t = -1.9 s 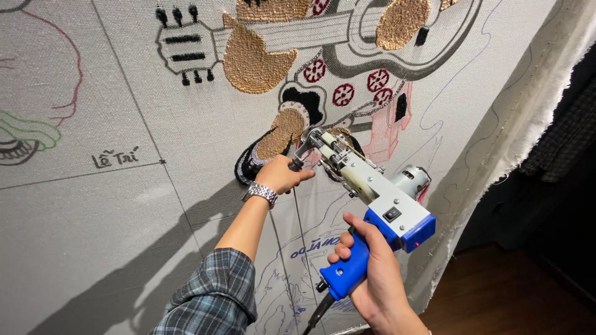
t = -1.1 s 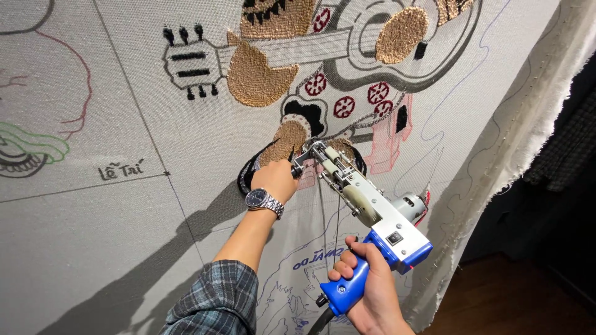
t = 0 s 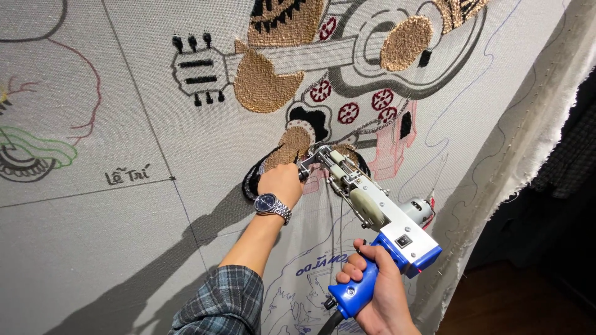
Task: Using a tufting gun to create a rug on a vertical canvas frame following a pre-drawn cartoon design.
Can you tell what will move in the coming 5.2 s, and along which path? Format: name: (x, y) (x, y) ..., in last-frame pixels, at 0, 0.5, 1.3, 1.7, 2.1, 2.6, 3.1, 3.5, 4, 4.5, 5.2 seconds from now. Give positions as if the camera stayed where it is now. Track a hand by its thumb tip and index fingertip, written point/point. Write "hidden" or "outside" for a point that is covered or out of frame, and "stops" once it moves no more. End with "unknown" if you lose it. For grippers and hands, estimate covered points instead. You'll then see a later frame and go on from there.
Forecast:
blue and white tufting gun: (391, 220) (393, 218) (392, 217) (393, 217) (392, 215) (392, 215) (393, 214) (393, 208) (393, 207) (392, 204) (392, 202)
left hand: (299, 183)/(291, 181) (301, 181)/(294, 179) (300, 183)/(294, 182) (303, 182)/(297, 181) (305, 181)/(298, 181) (305, 182)/(300, 180) (306, 182)/(301, 179) (306, 178)/(302, 176) (306, 178)/(304, 173) (309, 174)/(305, 174) (311, 173)/(307, 170)
right hand: (364, 247)/(357, 244) (366, 246)/(359, 242) (368, 248)/(359, 243) (369, 248)/(361, 243) (369, 246)/(363, 243) (369, 247)/(361, 242) (370, 247)/(361, 240) (369, 242)/(362, 237) (369, 241)/(364, 239) (368, 240)/(366, 237) (369, 240)/(368, 236)

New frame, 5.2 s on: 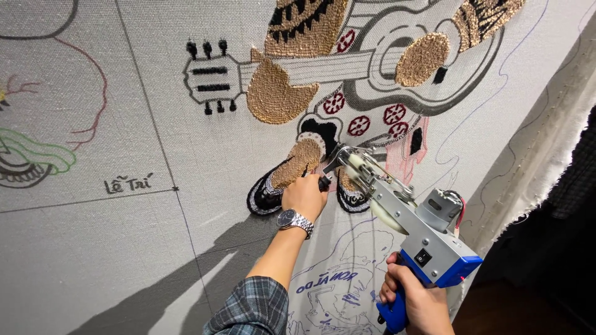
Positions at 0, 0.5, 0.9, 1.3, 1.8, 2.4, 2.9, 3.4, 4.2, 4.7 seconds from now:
blue and white tufting gun: (415, 225) (414, 224) (411, 222) (410, 218) (403, 216) (400, 215) (404, 212) (412, 211) (421, 212) (423, 208)
left hand: (326, 190)/(321, 186) (328, 186)/(322, 187) (333, 179)/(321, 185) (333, 177)/(324, 181) (334, 177)/(323, 178) (335, 175)/(322, 179) (335, 173)/(323, 173) stops
right hand: (391, 267)/(389, 261) (395, 266)/(394, 260) (396, 265)/(396, 259) (400, 267)/(401, 260) (403, 265)/(409, 254) (405, 268)/(409, 254) (408, 264)/(410, 251) (404, 257)/(410, 251) (405, 257)/(401, 248) (405, 254)/(404, 248)

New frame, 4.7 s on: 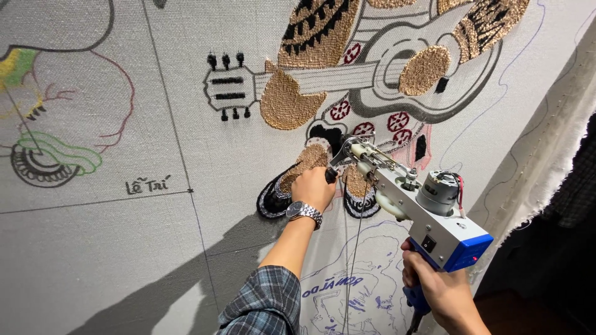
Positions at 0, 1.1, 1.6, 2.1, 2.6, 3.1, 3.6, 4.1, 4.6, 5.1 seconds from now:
blue and white tufting gun: (423, 211) (426, 208) (428, 207) (430, 204) (428, 199) (424, 197) (418, 193) (414, 189) (409, 187) (409, 187)
left hand: (335, 176)/(327, 181) (336, 172)/(326, 176) (336, 170)/(327, 174) (338, 167)/(327, 173) (340, 164)/(330, 170) (342, 163)/(329, 171) (340, 162)/(330, 171) (340, 163)/(329, 172) (337, 163)/(328, 171) (339, 158)/(331, 173)
right hand: (407, 255)/(406, 249) (406, 252)/(403, 246) (408, 250)/(405, 245) (409, 249)/(409, 245) (415, 247)/(415, 242) (416, 245)/(418, 238) (416, 241)/(424, 232) (423, 242)/(425, 224) (419, 243)/(426, 224) (430, 243)/(441, 233)

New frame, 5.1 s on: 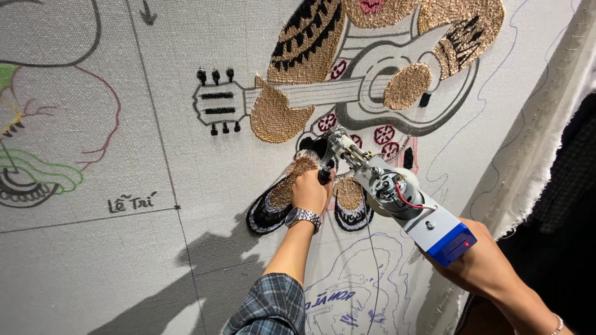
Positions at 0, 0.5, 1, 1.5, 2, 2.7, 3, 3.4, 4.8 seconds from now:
blue and white tufting gun: (400, 195) (403, 195) (406, 193) (407, 192) (408, 190) (404, 188) (404, 186) (402, 179) (397, 180)
left hand: (333, 169)/(326, 184) (335, 170)/(330, 188) (333, 169)/(325, 185) (335, 174)/(325, 185) (339, 171)/(332, 187) (340, 178)/(323, 180) (340, 173)/(323, 179) (335, 163)/(328, 184) (320, 164)/(312, 178)
right hand: (423, 249)/(433, 239) (442, 249)/(433, 224) (439, 247)/(437, 215) (445, 246)/(440, 211) (447, 238)/(441, 203) (447, 231)/(439, 191) (449, 229)/(437, 188) (441, 221)/(434, 185) (433, 220)/(428, 203)

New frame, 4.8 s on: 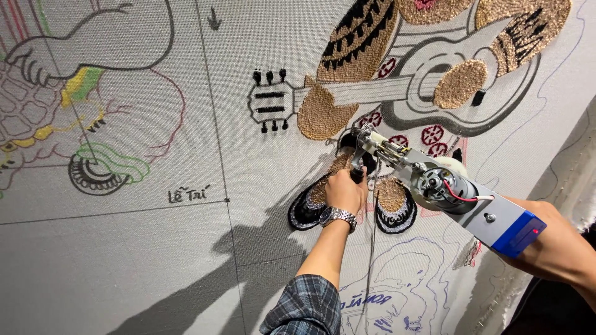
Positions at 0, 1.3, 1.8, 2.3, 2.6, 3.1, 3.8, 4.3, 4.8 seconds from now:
left hand: (363, 168)/(352, 182) (363, 167)/(353, 177) (361, 167)/(352, 177) (346, 165)/(354, 180) (359, 173)/(348, 182) (362, 168)/(354, 185) stops
right hand: (491, 235)/(486, 216) (479, 241)/(485, 229) (482, 241)/(489, 229) (490, 235)/(478, 203) (486, 239)/(475, 198) (484, 243)/(483, 208) (479, 242)/(473, 204) (469, 249)/(471, 220) (447, 242)/(450, 239)

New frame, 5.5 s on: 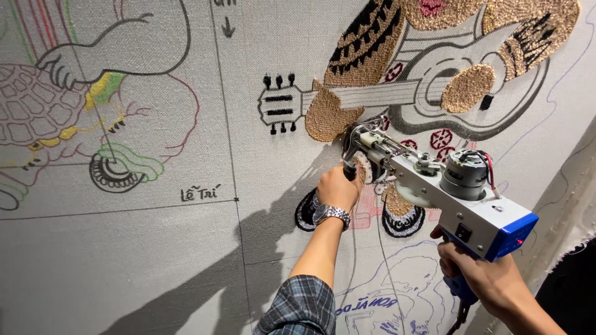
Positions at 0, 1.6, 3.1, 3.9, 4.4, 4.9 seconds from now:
blue and white tufting gun: (453, 193) (505, 226) (516, 303) (499, 282) (488, 248) (482, 241)
left hand: (359, 169)/(351, 179) (399, 196)/(404, 190) (417, 267)/(415, 270) (403, 253)/(400, 254) (397, 218)/(396, 222) (394, 214)/(392, 220)
right hand: (442, 247)/(440, 237) (497, 279)/(481, 264) outside/(478, 321) outside/(476, 308) (487, 302)/(468, 284) (480, 295)/(462, 276)

